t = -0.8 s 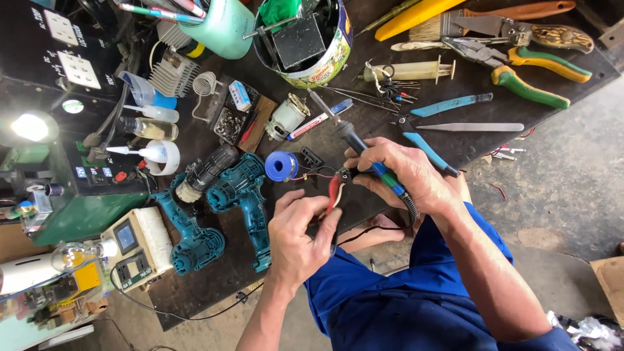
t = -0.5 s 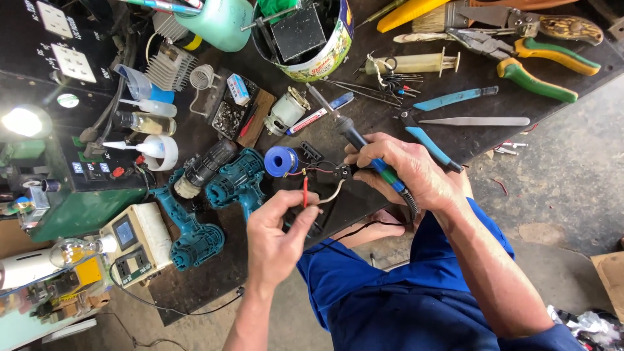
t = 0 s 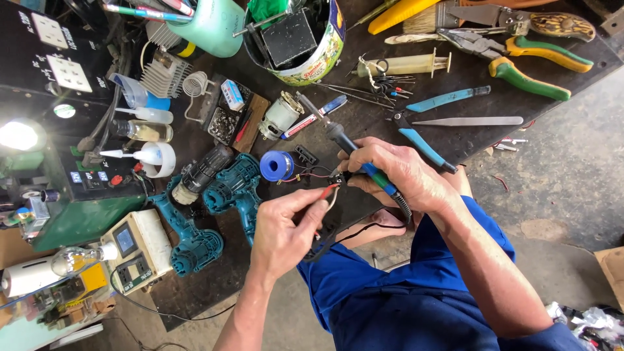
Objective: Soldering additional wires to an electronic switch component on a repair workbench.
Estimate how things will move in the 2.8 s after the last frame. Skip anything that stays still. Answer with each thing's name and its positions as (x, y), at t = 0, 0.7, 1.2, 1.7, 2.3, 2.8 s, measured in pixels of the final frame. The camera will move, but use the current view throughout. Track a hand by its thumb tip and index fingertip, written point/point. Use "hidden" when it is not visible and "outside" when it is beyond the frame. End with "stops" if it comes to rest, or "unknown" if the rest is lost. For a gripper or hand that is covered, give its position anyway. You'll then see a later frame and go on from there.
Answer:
soldering iron: (357, 156) (358, 157) (358, 170) (367, 164) (350, 171) (354, 171)
small black switch component: (337, 178) (338, 179) (335, 172) (338, 164) (335, 178) (337, 182)
red and white wire lead: (327, 194) (338, 195) (332, 188) (336, 188) (316, 206) (327, 189)
left hand: (325, 201)/(336, 194) (334, 206)/(345, 197) (327, 198)/(335, 184) (335, 197)/(338, 185) (316, 210)/(315, 196) (325, 192)/(324, 201)
right hand: (345, 181)/(345, 168) (349, 182)/(347, 168) (352, 186)/(358, 192) (357, 178)/(364, 176) (350, 177)/(354, 186) (349, 186)/(353, 180)

